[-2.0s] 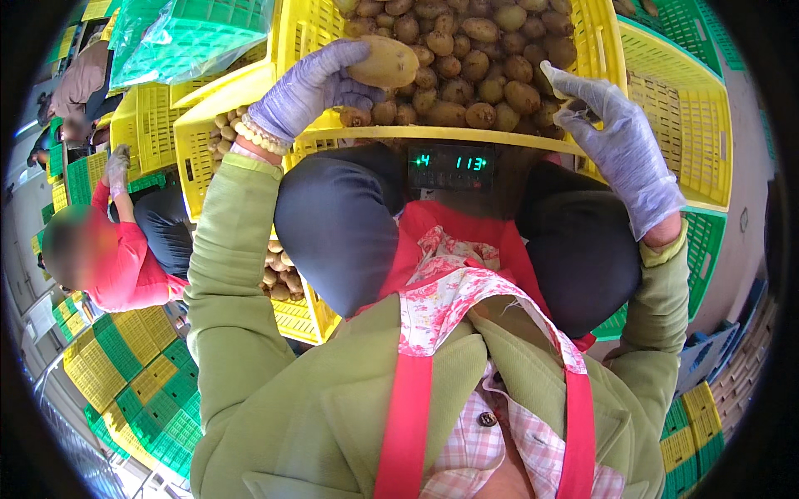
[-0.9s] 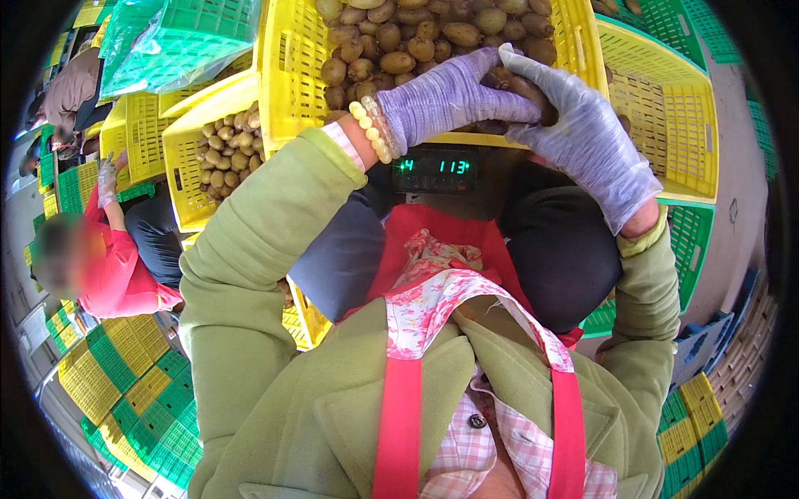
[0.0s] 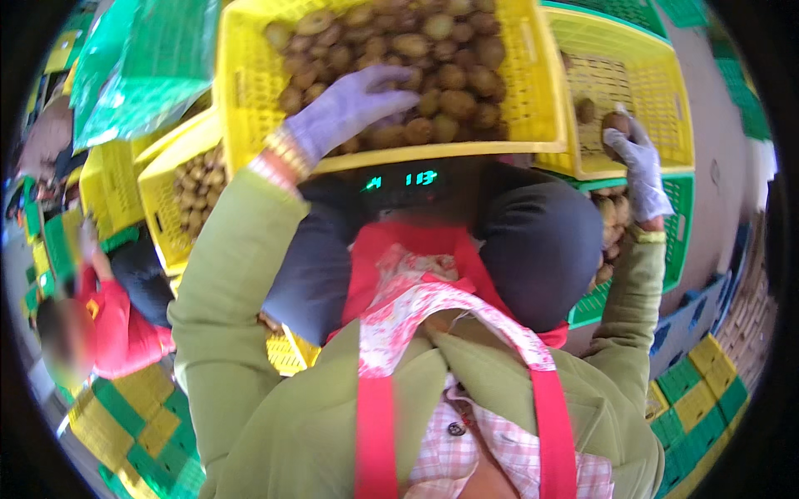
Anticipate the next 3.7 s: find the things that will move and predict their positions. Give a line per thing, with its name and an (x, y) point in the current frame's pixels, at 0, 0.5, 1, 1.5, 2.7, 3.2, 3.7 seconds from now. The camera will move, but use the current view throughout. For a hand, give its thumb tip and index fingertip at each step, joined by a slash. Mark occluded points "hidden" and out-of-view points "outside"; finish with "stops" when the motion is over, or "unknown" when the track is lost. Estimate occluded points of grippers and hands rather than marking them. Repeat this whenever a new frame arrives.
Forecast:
brown kiwi: hidden hidden (322, 28) (330, 30) (451, 110) (516, 37) (584, 94)
left hand: (405, 104)/(409, 82) (380, 105)/(376, 87) (323, 41)/(310, 15) (327, 30)/(319, 24) (465, 90)/(465, 106) (421, 53)/(435, 51) (273, 44)/(278, 28)
right hand: (608, 130)/(615, 111) (597, 127)/(603, 116) (606, 121)/(608, 109) (598, 86)/(599, 68) (469, 43)/(459, 21) (507, 45)/(502, 18) (592, 76)/(590, 78)

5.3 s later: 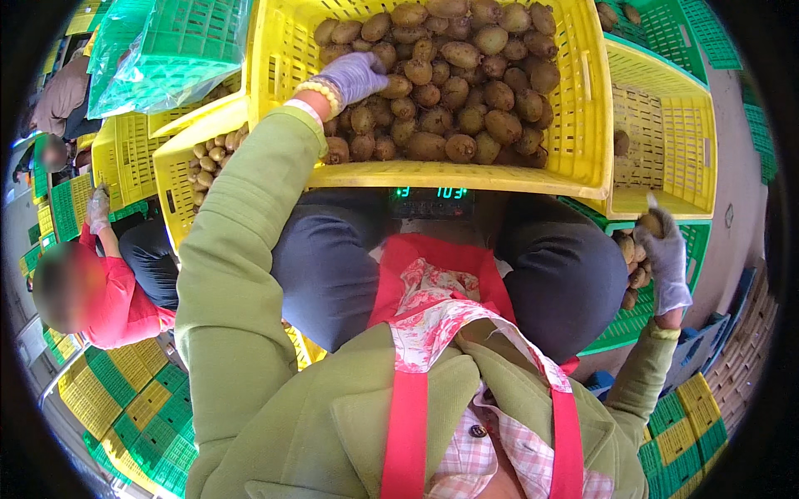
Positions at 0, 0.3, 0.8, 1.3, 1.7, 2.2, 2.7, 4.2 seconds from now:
large brown kiwi: (426, 146) (426, 146) (438, 120) (459, 76) (515, 133) (554, 122) (631, 131) hidden
left hand: (389, 82)/(379, 71) (402, 125)/(393, 107) (425, 157)/(441, 128) (444, 63)/(453, 55) (502, 127)/(502, 105) (499, 93)/(510, 99) (489, 139)/(492, 109) (472, 86)/(495, 71)
right hand: (641, 229)/(651, 208) (629, 272)/(641, 252) (630, 253)/(639, 233) (644, 196)/(653, 169) (551, 167)/(559, 83) (549, 148)/(556, 72) (628, 124)/(636, 116) (548, 144)/(549, 80)

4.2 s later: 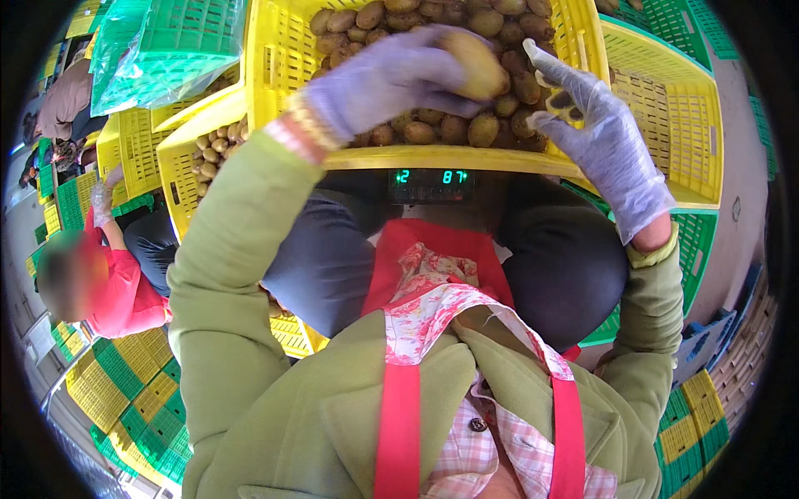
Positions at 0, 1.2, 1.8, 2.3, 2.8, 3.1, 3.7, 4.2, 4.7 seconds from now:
brown kiwi: hidden (459, 71) (627, 103) (653, 230) hidden hidden hidden hidden hidden
round greenish-brown kiwi: hidden hidden hidden hidden (455, 92) (338, 91) (356, 120) (347, 123) (352, 118)
long brown kiwi: hidden hidden hidden hidden hidden hidden (479, 25) (399, 53) (394, 76)
left hand: (455, 62)/(482, 49) (243, 269)/(244, 273) (251, 131)/(253, 123) (444, 90)/(444, 81) (456, 37)/(483, 55) (320, 45)/(362, 64) (349, 70)/(380, 68) (343, 65)/(389, 61) (372, 114)/(383, 60)
right hand: (540, 120)/(538, 54) (461, 91)/(466, 91) (653, 106)/(610, 85) (668, 218)/(656, 207) (533, 82)/(519, 38) (510, 91)/(492, 70) (493, 15)/(465, 3) (419, 72)/(383, 22) (418, 45)/(398, 26)

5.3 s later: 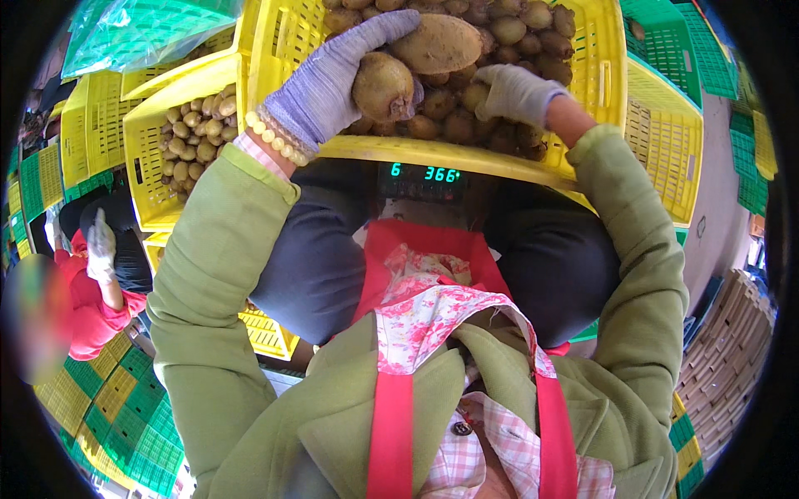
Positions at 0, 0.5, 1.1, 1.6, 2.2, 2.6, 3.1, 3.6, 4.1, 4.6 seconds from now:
round greenish-brown kiwi: (383, 86) (391, 90) (411, 117) (430, 140) (224, 157) (216, 309) hidden hidden hidden hidden
long brown kiwi: (437, 44) (446, 53) (486, 85) (499, 136) (644, 176) hidden hidden hidden hidden hidden
brown kiwi: (476, 96) (530, 32) (501, 38) (476, 72) (248, 94) (225, 286) hidden hidden hidden hidden
brown kiwi: hidden hidden hidden hidden hidden hidden hidden hidden (524, 57) (460, 63)
left hand: (402, 70)/(417, 19) (403, 48)/(418, 39) (457, 80)/(449, 29) (492, 131)/(498, 60) (210, 93)/(244, 59) (217, 283)/(220, 271) (200, 153)/(202, 160) (433, 106)/(431, 105) (422, 58)/(433, 54) (444, 31)/(463, 51)
right hand: (487, 109)/(479, 77) (551, 38)/(520, 22) (523, 76)/(491, 36) (493, 94)/(456, 60) (662, 158)/(632, 125) (625, 257)/(621, 253) (603, 135)/(596, 116) (540, 77)/(540, 72) (522, 79)/(533, 47) (492, 68)/(479, 26)

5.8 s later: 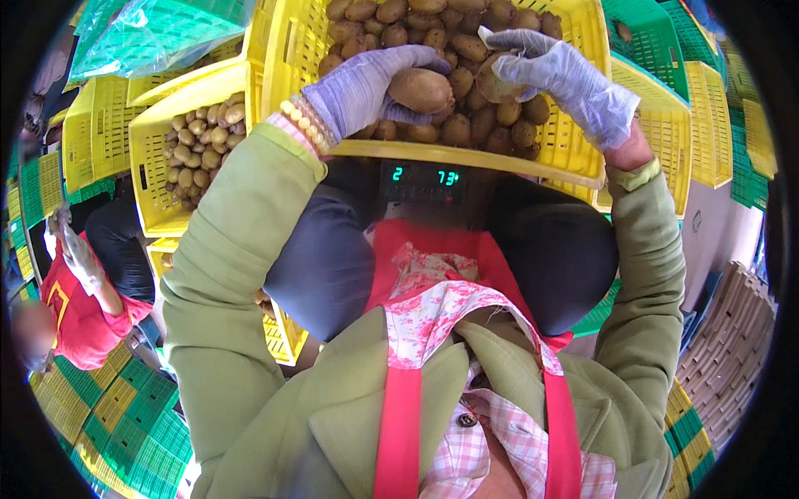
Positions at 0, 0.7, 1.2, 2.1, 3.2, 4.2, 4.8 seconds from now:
brown kiwi: (421, 90) (432, 113) (418, 89) (213, 268) hidden hidden hidden
greenish-brown kiwi: (499, 79) (471, 64) (454, 48) (216, 237) hidden hidden hidden
oval tan kiwi: hidden hidden hidden hidden (412, 61) (295, 100) (304, 103)
left hand: (424, 60)/(446, 65) (444, 75)/(464, 73) (426, 43)/(455, 51) (201, 230)/(226, 235) (217, 114)/(245, 99) (288, 76)/(310, 51) (293, 64)/(318, 54)
right hand: (498, 68)/(485, 41) (465, 80)/(462, 27) (496, 36)/(482, 1) (501, 114)/(499, 105) (426, 80)/(410, 34) (401, 86)/(377, 74) (386, 68)/(390, 74)

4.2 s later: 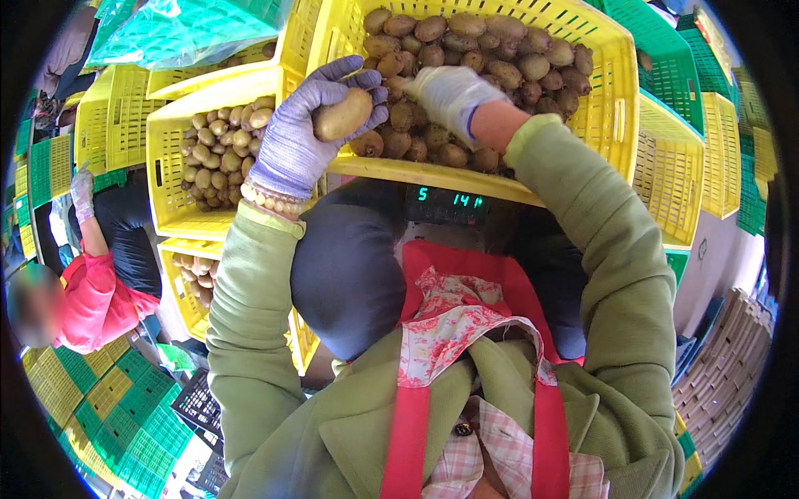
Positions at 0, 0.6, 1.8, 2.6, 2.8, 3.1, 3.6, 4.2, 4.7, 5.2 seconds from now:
oval tan kiwi: (342, 115) (350, 119) (388, 142) (262, 161) (294, 146) (323, 148) (354, 152) (310, 142) (255, 182) (257, 160)
small brown kiwi: hidden (427, 93) (419, 77) hidden hidden hidden hidden hidden hidden hidden
slender tan kiwi: hidden hidden hidden hidden hidden (394, 61) (389, 84) (314, 87) (241, 152) hidden
left hand: (338, 89)/(359, 64) (343, 77)/(367, 68) (419, 109)/(415, 75) (216, 127)/(263, 107) (242, 96)/(304, 82) (297, 97)/(339, 87) (359, 119)/(365, 84) (286, 97)/(318, 86) (230, 168)/(249, 154) (217, 131)/(254, 106)
right hand: (438, 107)/(414, 92) (432, 90)/(432, 95) (432, 82)/(426, 74) (417, 78)/(405, 52) (399, 69)/(390, 55) (400, 58)/(403, 63) (410, 84)/(397, 90) (395, 78)/(399, 93) (380, 92)/(369, 74) (412, 80)/(398, 72)

